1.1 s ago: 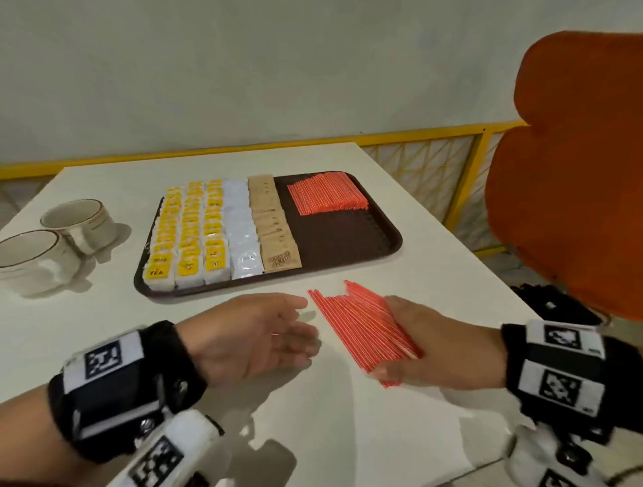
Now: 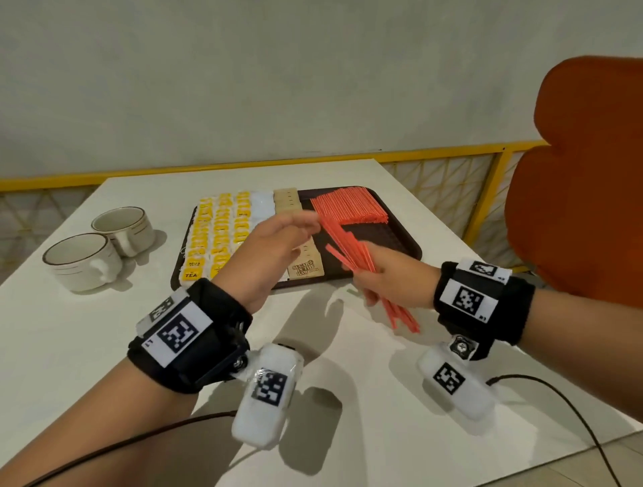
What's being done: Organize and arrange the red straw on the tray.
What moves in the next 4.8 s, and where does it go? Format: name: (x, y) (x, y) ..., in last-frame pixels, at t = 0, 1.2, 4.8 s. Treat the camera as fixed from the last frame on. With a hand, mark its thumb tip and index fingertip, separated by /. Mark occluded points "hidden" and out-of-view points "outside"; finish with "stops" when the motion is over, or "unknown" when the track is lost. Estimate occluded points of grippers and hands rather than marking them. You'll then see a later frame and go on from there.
bundle of red straws: (366, 269) (321, 273) (333, 197)
left hand: (307, 231)/(326, 217) (350, 235)/(357, 242) (317, 193)/(325, 192)

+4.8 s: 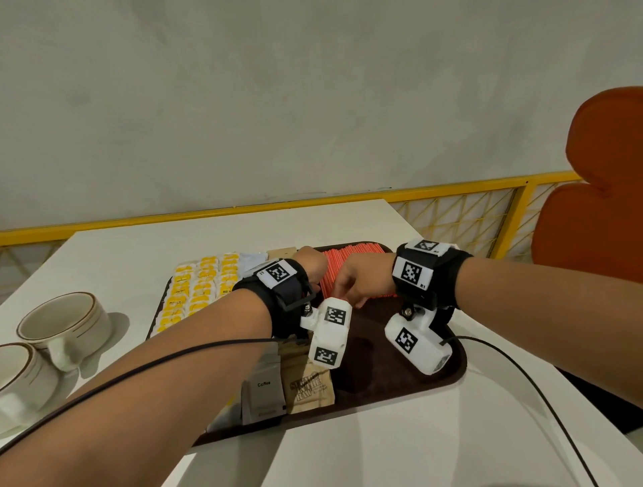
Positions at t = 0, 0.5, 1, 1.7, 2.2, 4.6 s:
bundle of red straws: (342, 265) (344, 270) (342, 266) (359, 253) stops
dark brown tray with sachets: (306, 331) (306, 331) (306, 331) (306, 331) (300, 331) (307, 232)
left hand: (321, 261)/(332, 261) (321, 264)/(327, 263) (326, 262)/(331, 264) (166, 303)/(188, 296) (129, 377)/(141, 388) (216, 256)/(211, 265)
right hand: (347, 303)/(338, 306) (361, 282)/(355, 294) (355, 290)/(349, 302) (433, 299)/(419, 298) (434, 328)/(448, 340) (400, 231)/(408, 232)

